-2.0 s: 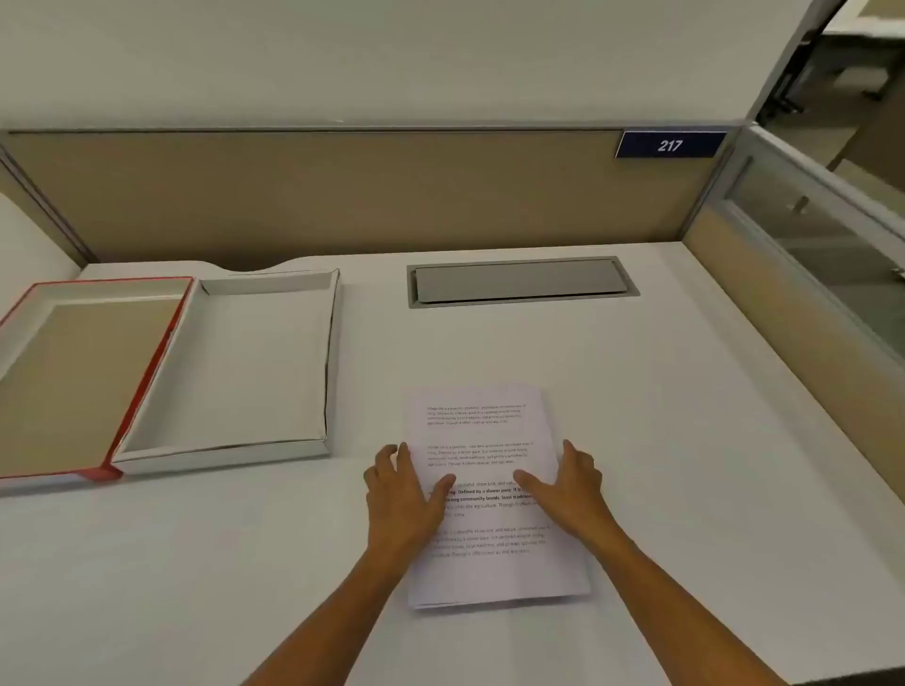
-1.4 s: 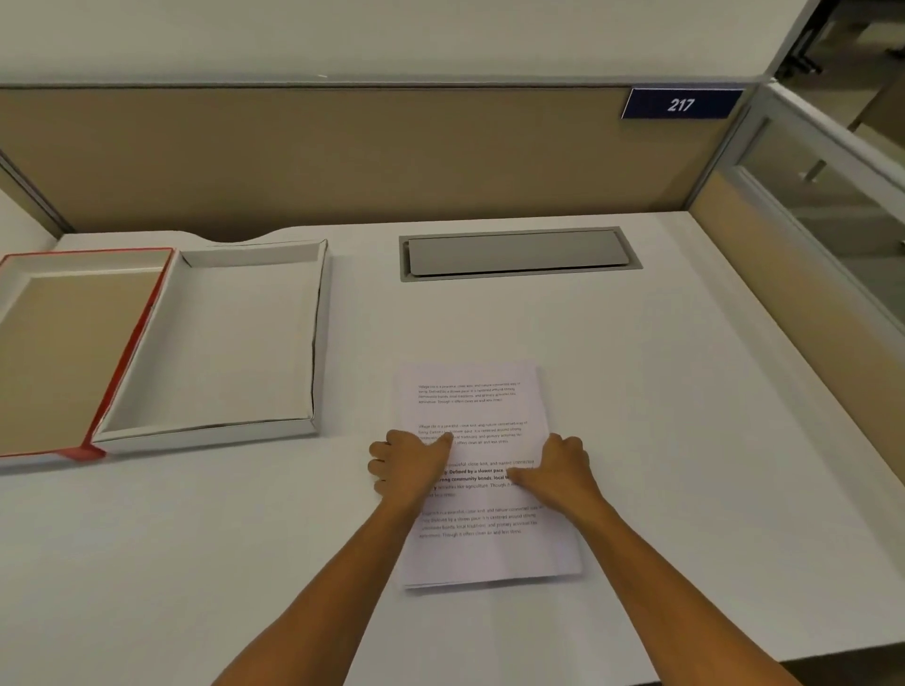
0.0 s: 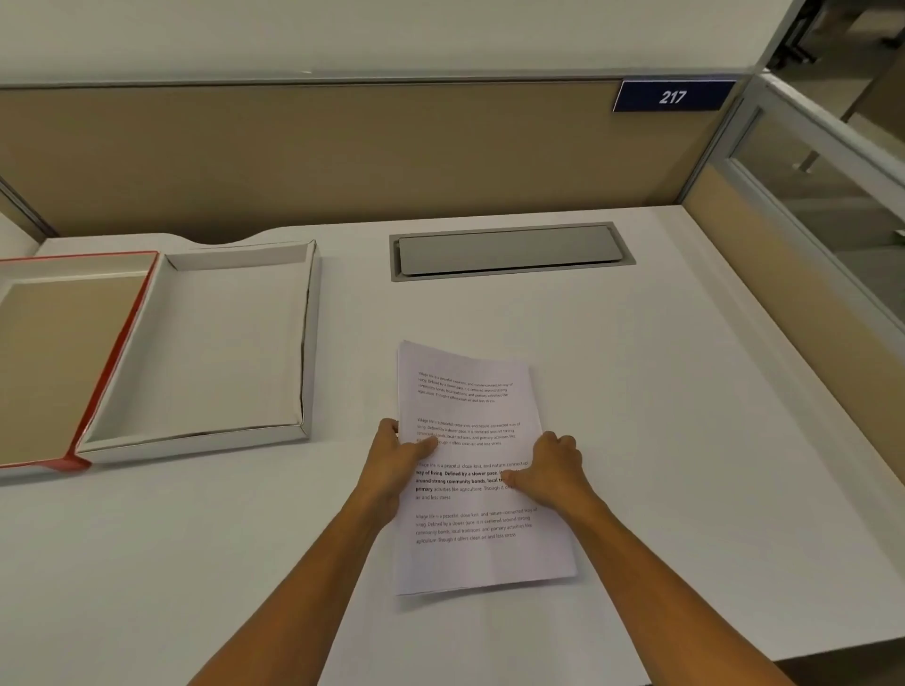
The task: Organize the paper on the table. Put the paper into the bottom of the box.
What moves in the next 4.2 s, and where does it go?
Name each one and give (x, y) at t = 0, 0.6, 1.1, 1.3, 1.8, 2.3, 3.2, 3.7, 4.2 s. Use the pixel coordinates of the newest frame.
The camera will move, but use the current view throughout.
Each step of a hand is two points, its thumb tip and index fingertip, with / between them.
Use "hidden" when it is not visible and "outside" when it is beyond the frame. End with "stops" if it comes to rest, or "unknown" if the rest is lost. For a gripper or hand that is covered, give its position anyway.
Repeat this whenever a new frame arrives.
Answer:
stack of printed paper: (475, 465) (489, 440) (514, 426) (513, 432) (516, 415) (510, 419) (508, 429) (501, 422) (490, 500)
left hand: (436, 441)/(419, 430) (439, 439)/(420, 394) (460, 436)/(417, 390) (446, 428)/(402, 383) (443, 427)/(412, 384) (432, 441)/(420, 407) (428, 455)/(425, 422) (423, 460)/(424, 440) (421, 507)/(423, 499)
right hand: (496, 472)/(538, 447) (544, 402)/(536, 387) (563, 422)/(559, 398) (573, 422)/(578, 381) (582, 418)/(591, 372) (578, 423)/(576, 385) (571, 449)/(575, 405) (571, 448)/(561, 420) (554, 484)/(539, 492)

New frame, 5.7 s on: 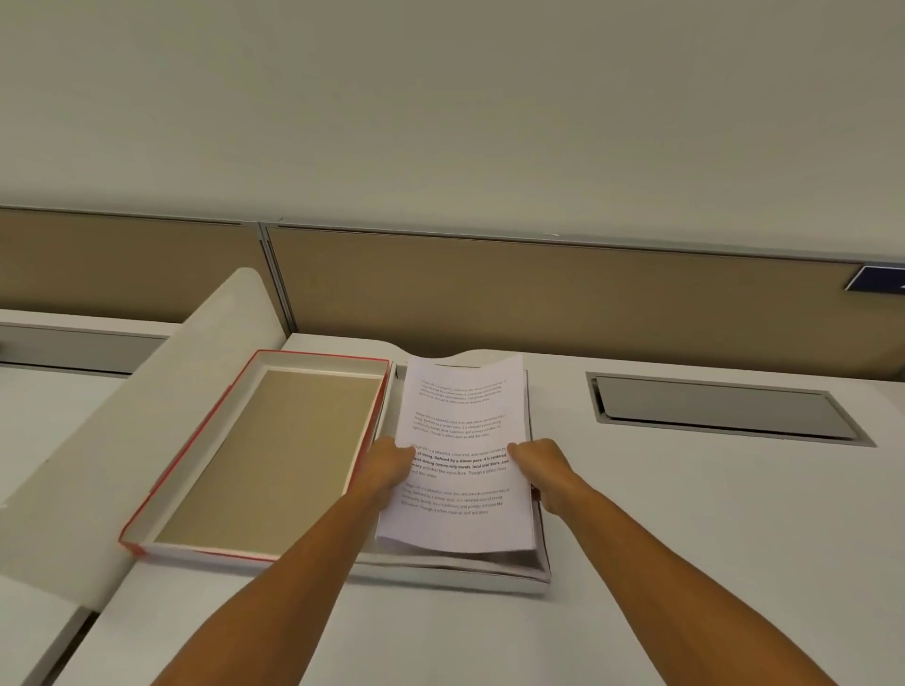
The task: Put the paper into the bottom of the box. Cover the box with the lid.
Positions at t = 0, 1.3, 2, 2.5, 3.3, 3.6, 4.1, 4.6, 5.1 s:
stack of printed paper: (461, 451) (450, 454) (450, 455) (451, 458) (445, 473) stops
red-edged box lid: (276, 453) (276, 453) (276, 453) (276, 453) (276, 453) (276, 453) (279, 453) (266, 443) (290, 397)
left hand: (412, 447)/(416, 452) (416, 451)/(411, 463) (421, 470)/(395, 456) (415, 473)/(397, 456) (341, 477)/(323, 458) (286, 509)/(211, 514) (262, 545)/(211, 560) (243, 527)/(186, 523) (280, 464)/(224, 460)
right hand: (510, 450)/(505, 459) (478, 466)/(526, 462) (485, 473)/(531, 456) (476, 483)/(519, 461) (439, 492)/(456, 448) (404, 493)/(424, 445) (376, 494)/(394, 442) (358, 478)/(385, 435) (331, 415)/(343, 403)

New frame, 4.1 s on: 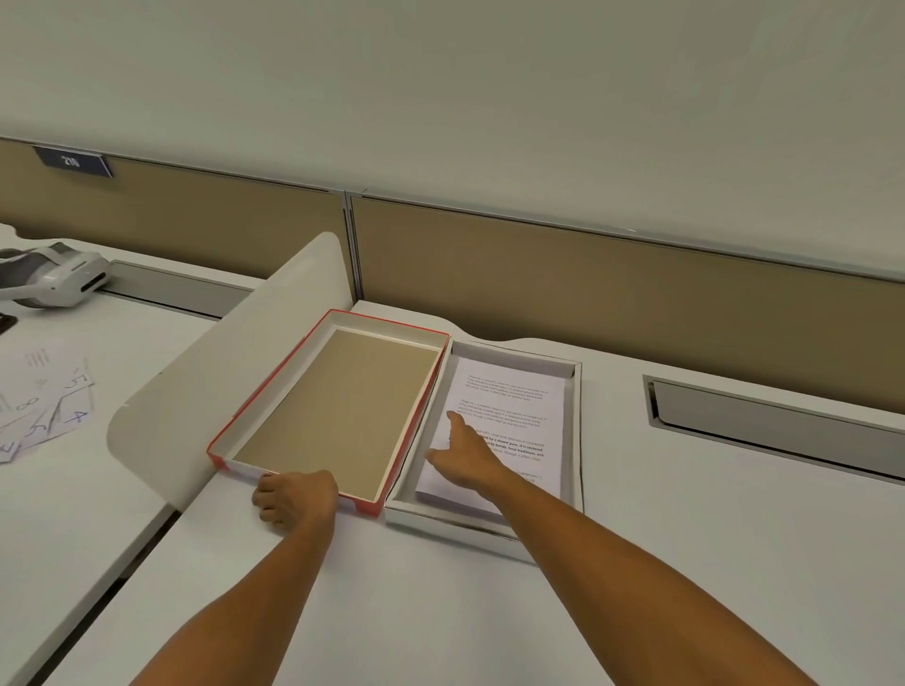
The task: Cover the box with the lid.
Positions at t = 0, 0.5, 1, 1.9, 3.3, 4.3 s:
red-edged box lid: (339, 406) (330, 394) (360, 353) (422, 383) (502, 423) (496, 439)
left hand: (320, 482)/(276, 487) (307, 461)/(261, 449) (350, 408)/(304, 396) (359, 428)/(355, 455) (435, 427)/(418, 415) (474, 431)/(452, 394)
right hand: (428, 453)/(449, 410) (415, 434)/(442, 400) (402, 369)/(411, 363) (455, 362)/(449, 347) (583, 453)/(584, 442) (517, 446)/(554, 418)

